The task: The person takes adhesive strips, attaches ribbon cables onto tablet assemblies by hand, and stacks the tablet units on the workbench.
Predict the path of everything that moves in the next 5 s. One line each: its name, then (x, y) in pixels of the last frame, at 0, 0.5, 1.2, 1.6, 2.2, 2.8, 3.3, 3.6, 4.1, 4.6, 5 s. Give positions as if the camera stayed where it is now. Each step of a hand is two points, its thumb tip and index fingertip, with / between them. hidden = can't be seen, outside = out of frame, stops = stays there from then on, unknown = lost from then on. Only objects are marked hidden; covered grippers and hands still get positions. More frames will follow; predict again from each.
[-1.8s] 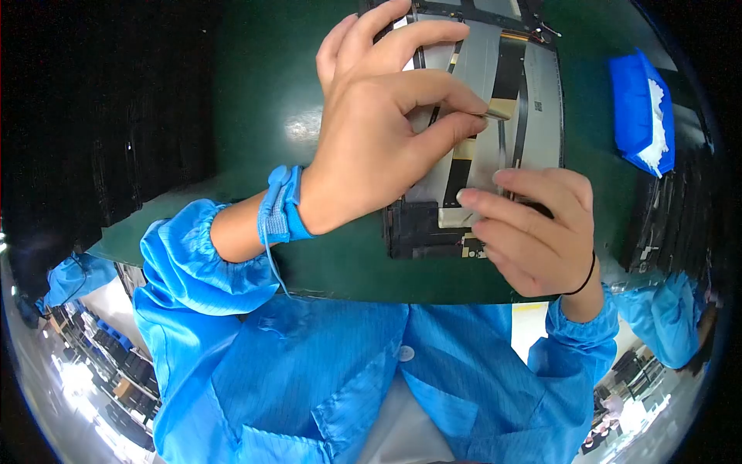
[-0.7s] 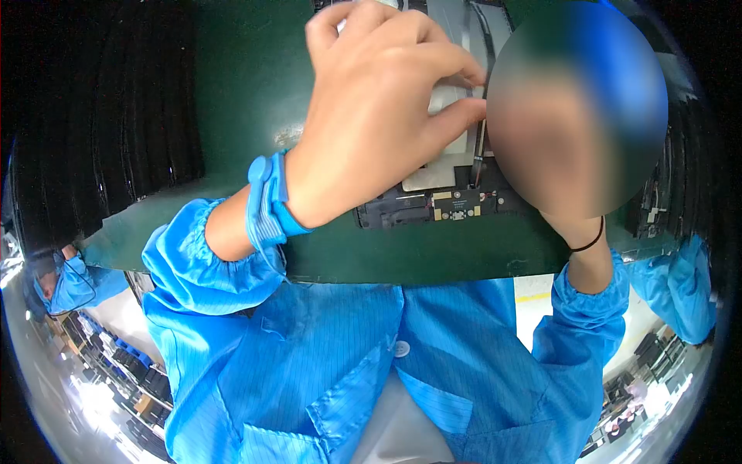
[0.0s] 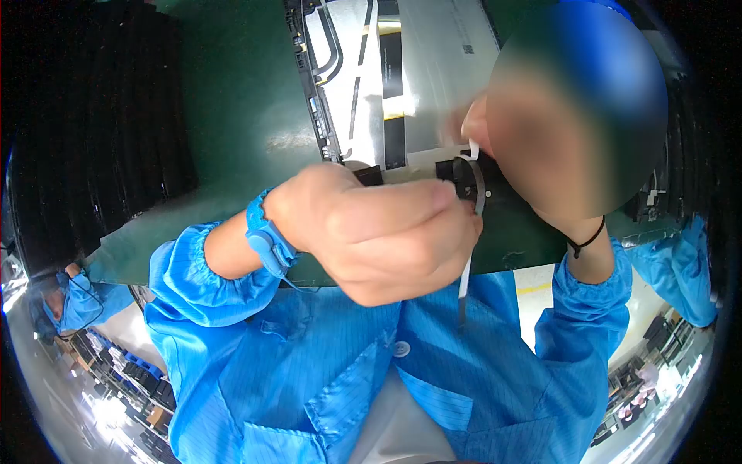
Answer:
thin black ribbon cable: (478, 209) (478, 86) (471, 87) (478, 94) (483, 97) (478, 98) (479, 104) (477, 106) (476, 101) (467, 97) (461, 96)
left hand: (434, 203)/(463, 210) (458, 93)/(472, 83) (481, 102)/(480, 96) (444, 105)/(450, 102) (454, 125)/(460, 121) (460, 128)/(465, 123) (465, 134)/(469, 129) (458, 135)/(462, 130) (451, 134)/(454, 129) (442, 131)/(446, 126) (439, 130)/(442, 125)
right hand: (486, 130)/(482, 128) (650, 83)/(654, 72) (629, 97)/(626, 77) (505, 198)/(488, 174) (507, 197)/(487, 177) (506, 194)/(488, 175) (506, 205)/(488, 183) (498, 202)/(481, 181) stops

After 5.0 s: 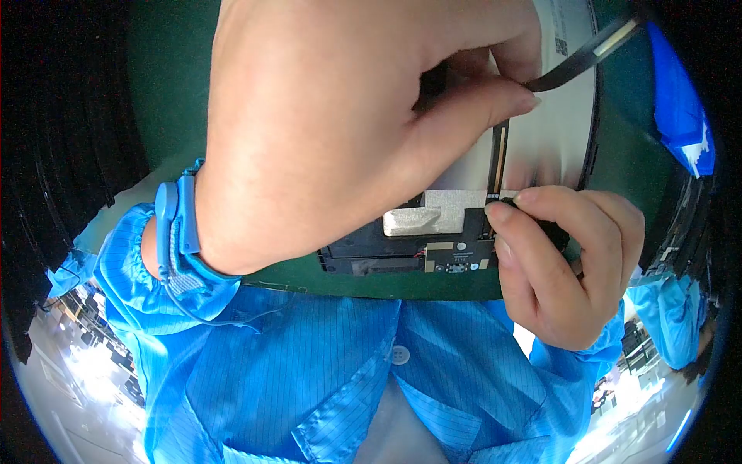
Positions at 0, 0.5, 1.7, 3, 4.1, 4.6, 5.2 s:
tablet assemblies with silver panel (small bunch): (458, 107) (458, 107) (458, 107) (458, 107) (458, 107) (458, 107) (463, 42)
thin black ribbon cable: (531, 87) (524, 84) (531, 82) (526, 79) (478, 24) (478, 24) (530, 37)
left hand: (477, 136)/(483, 125) (479, 135)/(485, 124) (488, 137)/(490, 125) (479, 134)/(481, 113) (410, 290)/(392, 177) (396, 277)/(410, 61) (291, 108)/outside
right hand: (516, 235)/(507, 206) (517, 233)/(507, 206) (519, 234)/(509, 209) (502, 248)/(500, 210) (605, 90)/(589, 25) (597, 90)/(604, 20) (588, 55)/(552, 10)

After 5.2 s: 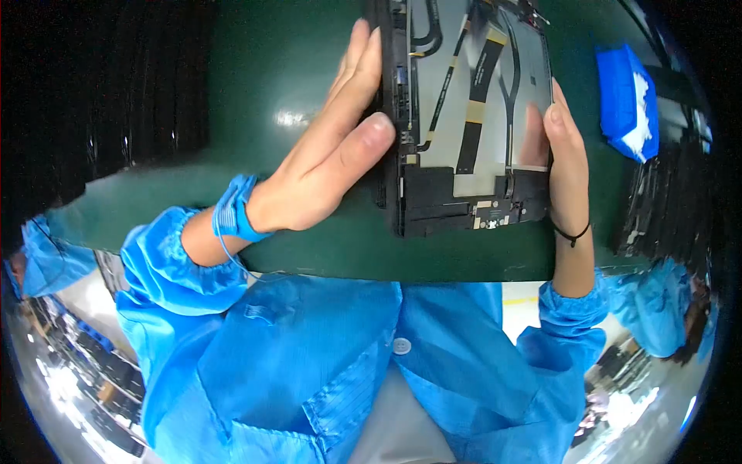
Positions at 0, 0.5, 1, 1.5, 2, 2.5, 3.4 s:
tablet assemblies with silver panel (small bunch): (475, 107) (458, 91) (443, 63) (438, 75) (455, 70) (466, 56) (447, 71)
thin black ribbon cable: (510, 102) (493, 89) (485, 74) (479, 76) (484, 70) (487, 50) (478, 67)
left hand: (392, 129)/(376, 36) (376, 122)/outside (394, 102)/(346, 26) (377, 94)/(360, 16) (362, 64)/(379, 14) (383, 58)/(379, 18) (373, 66)/(376, 23)
right hand: (544, 108)/(524, 78) (532, 93)/(520, 67) (529, 109)/(524, 77) (555, 104)/(526, 75) (538, 79)/(503, 72) (553, 75)/(522, 70) (540, 94)/(527, 70)

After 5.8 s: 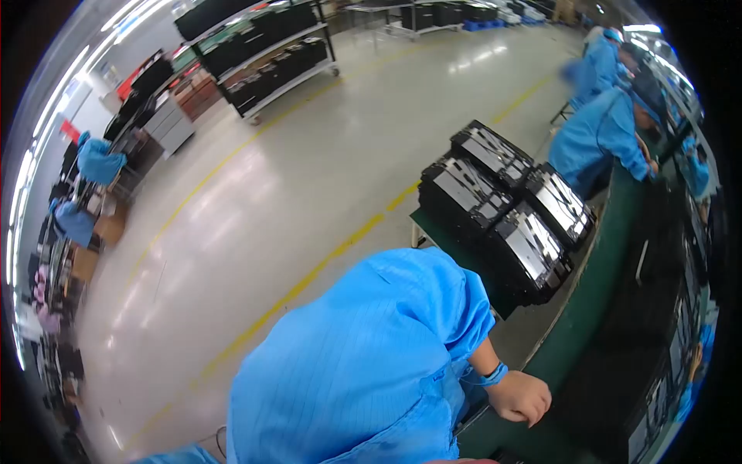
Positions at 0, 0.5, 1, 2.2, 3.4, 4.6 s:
tablet assemblies with silver panel (small bunch): hidden hidden outside outside hidden (694, 244)

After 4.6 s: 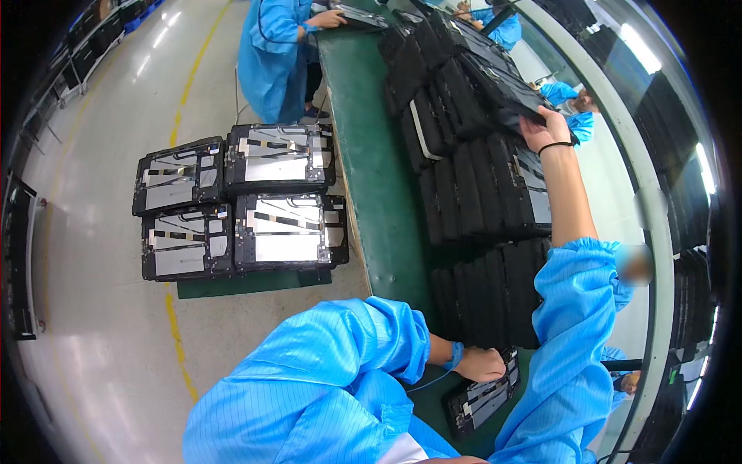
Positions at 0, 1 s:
tablet assemblies with silver panel (small bunch): (493, 70) (531, 189)
right hand: (538, 105)/(533, 101) (602, 132)/(587, 127)

